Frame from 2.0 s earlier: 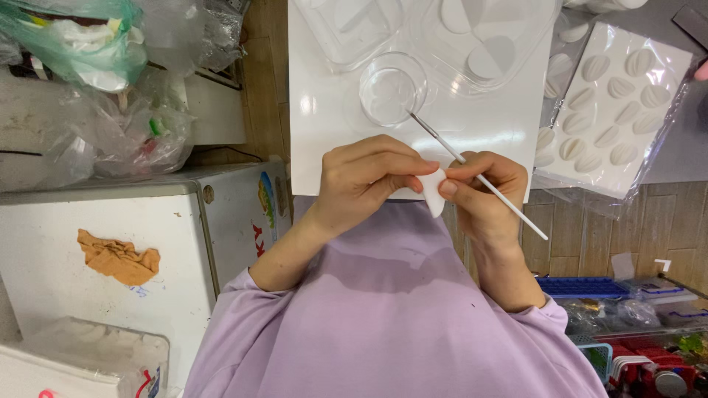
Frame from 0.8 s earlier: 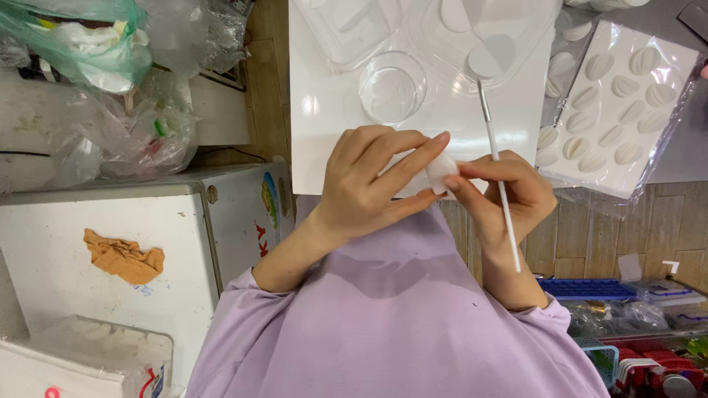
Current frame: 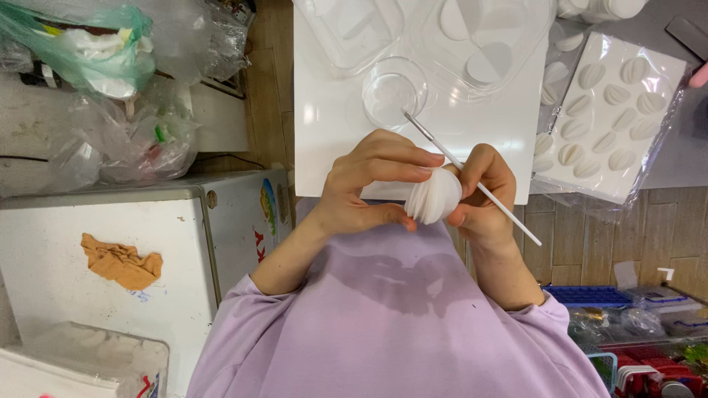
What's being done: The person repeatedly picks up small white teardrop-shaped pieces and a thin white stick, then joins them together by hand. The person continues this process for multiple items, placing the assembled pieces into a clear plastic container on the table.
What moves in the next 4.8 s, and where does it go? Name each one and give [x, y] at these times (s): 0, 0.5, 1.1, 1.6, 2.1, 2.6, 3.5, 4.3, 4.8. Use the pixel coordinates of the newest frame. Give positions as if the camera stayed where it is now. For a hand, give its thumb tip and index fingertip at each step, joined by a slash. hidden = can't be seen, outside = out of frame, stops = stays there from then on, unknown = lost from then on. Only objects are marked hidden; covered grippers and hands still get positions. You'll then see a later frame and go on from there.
thin white paintbrush: [472, 178] [472, 175] [480, 169] [471, 171] [490, 129] [514, 156] [462, 156] [507, 146] [499, 134]
white layered paper ball: [434, 196] [430, 190] [418, 174] [426, 174] [367, 147] [373, 158] [413, 183] [454, 146] [447, 139]
left hand: [418, 233]/[426, 177] [406, 219]/[419, 176] [433, 195]/[420, 140] [422, 190]/[422, 152] [357, 147]/[356, 118] [360, 149]/[370, 126] [404, 180]/[409, 164] [359, 31]/[350, 21] outside
right hand: [456, 215]/[469, 187] [446, 205]/[466, 179] [464, 177]/[471, 170] [430, 176]/[461, 171] [436, 118]/[444, 110] [505, 155]/[479, 143] [439, 176]/[433, 164] [459, 148]/[484, 148] [453, 145]/[474, 131]

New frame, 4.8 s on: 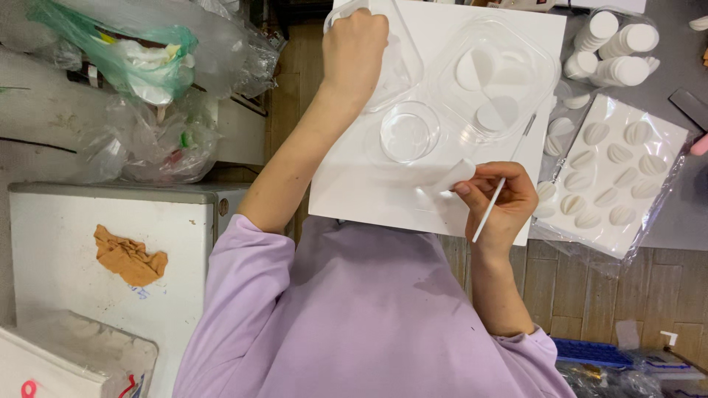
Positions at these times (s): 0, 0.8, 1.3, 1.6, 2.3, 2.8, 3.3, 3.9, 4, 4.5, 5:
thin white paintbrush: [504, 177] [496, 166] [505, 170] [506, 173] [509, 167] [512, 167] [515, 178] [507, 187] [507, 188] [484, 170] [475, 189]
white layered paper ball: [455, 176] [442, 165] [456, 171] [451, 173] [448, 161] [439, 163] [446, 163] [426, 178] [426, 178] [428, 176] [434, 211]
white paper disc: hidden [418, 147] [404, 139] [427, 159] [437, 160] [433, 163] hidden hidden hidden hidden hidden
left hand: [376, 36]/[372, 36] [411, 135]/[394, 133] [409, 140]/[410, 131] [419, 145]/[431, 128] [425, 159]/[415, 160] [421, 162]/[411, 169] [430, 180]/[429, 167] [422, 189]/[432, 154] [421, 187]/[430, 156] [429, 188]/[435, 153] [431, 207]/[439, 183]
right hand: [460, 182]/[481, 171] [447, 170]/[471, 163] [461, 177]/[482, 169] [450, 179]/[480, 168] [452, 169]/[473, 167] [447, 167]/[470, 165] [443, 172]/[464, 180] [428, 191]/[446, 194] [425, 192]/[444, 193] [436, 178]/[453, 174] [443, 203]/[457, 195]

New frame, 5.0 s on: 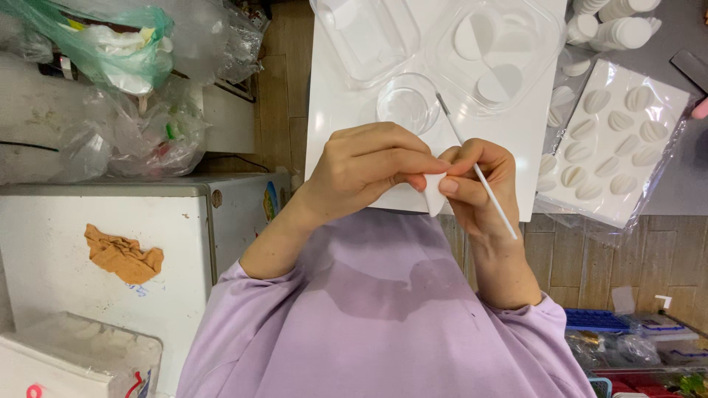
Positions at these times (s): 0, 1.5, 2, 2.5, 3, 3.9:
thin white paintbrush: [476, 166] [480, 189] [474, 205] [418, 230] [315, 286] [513, 252]
white layered paper ball: [435, 191] [435, 209] [425, 224] [361, 241] [276, 315] [472, 218]
left hand: [432, 187]/[440, 162] [416, 231]/[425, 196] [398, 247]/[419, 202] [376, 272]/[352, 228] [294, 322]/[248, 306] [428, 288]/[423, 238]
right hand: [443, 183]/[457, 174] [452, 233]/[465, 206] [448, 250]/[461, 221] [395, 269]/[410, 239] [295, 319]/[311, 301] [471, 234]/[498, 238]

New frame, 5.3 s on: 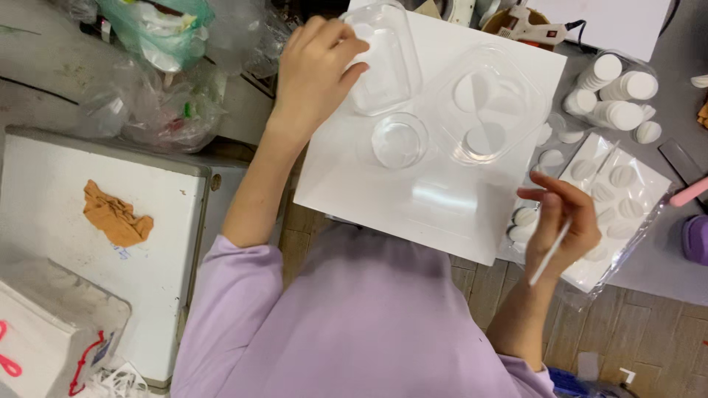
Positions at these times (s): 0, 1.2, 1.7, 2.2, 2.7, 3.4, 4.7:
thin white paintbrush: [559, 238] [493, 218] [518, 263] [494, 251] [481, 237] [501, 230] [499, 231]
white paper disc: hidden [471, 183] [498, 219] [474, 205] [457, 192] [465, 189] [460, 194]
left hand: [365, 65]/[364, 50] [469, 167]/[465, 158] [467, 148]/[479, 132] [456, 121]/[471, 112] [467, 116]/[477, 114] [415, 99]/[407, 84] [347, 172]/[340, 163]
right hand: [554, 188]/[550, 182] [474, 180]/[486, 172] [509, 223]/[516, 220] [484, 208]/[492, 204] [470, 201]/[475, 190] [480, 195]/[482, 189] [475, 200]/[476, 195]

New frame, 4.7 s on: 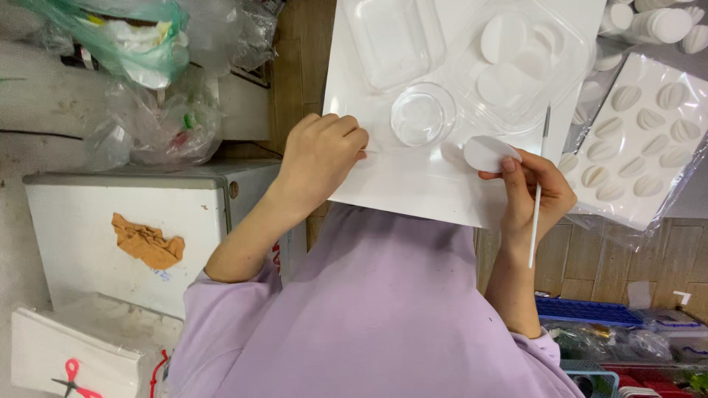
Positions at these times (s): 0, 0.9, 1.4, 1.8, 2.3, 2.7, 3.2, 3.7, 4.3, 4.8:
thin white paintbrush: [540, 186] [514, 197] [521, 202] [497, 202] [486, 189] [489, 191] [489, 185] [490, 192] [485, 189] [514, 188]
white paper disc: [490, 154] [459, 169] [467, 178] [450, 181] [438, 181] [437, 183] [442, 190] [435, 188] [433, 205] [449, 185]
white paper disc: hidden [398, 193] [412, 178] [429, 185] [435, 181] [434, 182] [438, 190] hidden hidden hidden
left hand: [365, 155]/[356, 147] [390, 184]/[386, 180] [405, 173]/[397, 153] [425, 180]/[420, 158] [433, 177]/[442, 152] [437, 183]/[442, 152] [436, 189]/[447, 170] [434, 187]/[449, 164] [422, 207]/[443, 188] [426, 201]/[440, 193]
right hand: [508, 158]/[508, 152] [474, 171]/[475, 163] [479, 180]/[478, 169] [454, 184]/[458, 177] [455, 195]/[456, 173] [466, 199]/[456, 183] [467, 195]/[463, 185] [453, 194]/[451, 179] [458, 196]/[452, 190] [461, 190]/[477, 164]

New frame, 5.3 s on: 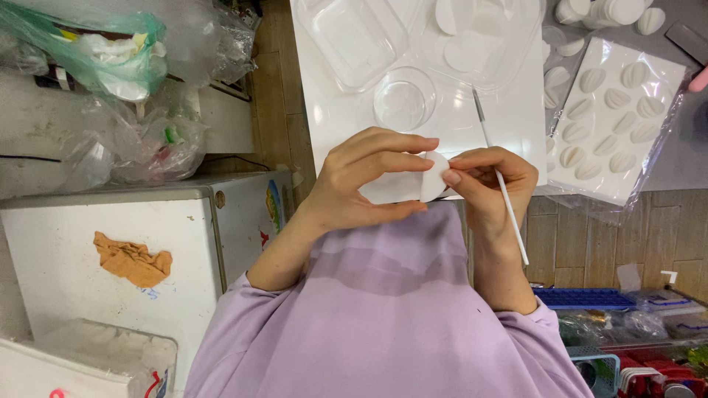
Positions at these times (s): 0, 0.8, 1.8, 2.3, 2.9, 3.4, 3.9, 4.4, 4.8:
thin white paintbrush: [500, 177] [489, 191] [524, 196] [547, 170] [524, 150] [491, 196] [487, 140] [528, 139] [506, 144]
white paper disc: [434, 176] [378, 170] [399, 183] [399, 177] hidden hidden [434, 167] [478, 139] [446, 156]
left hand: [424, 206]/[426, 164] [358, 189]/[370, 155] [363, 189]/[387, 171] [373, 187]/[391, 167] [371, 153]/[384, 113] [372, 133]/[407, 116] [411, 182]/[431, 143] [374, 154]/[371, 139] [371, 150]/[365, 148]
right hand: [448, 174]/[459, 163] [481, 200]/[448, 156] [501, 217]/[474, 189] [516, 183]/[499, 159] [465, 138]/[460, 134] [439, 187]/[437, 180] [447, 158]/[459, 151] [492, 134]/[501, 133] [455, 150]/[479, 149]

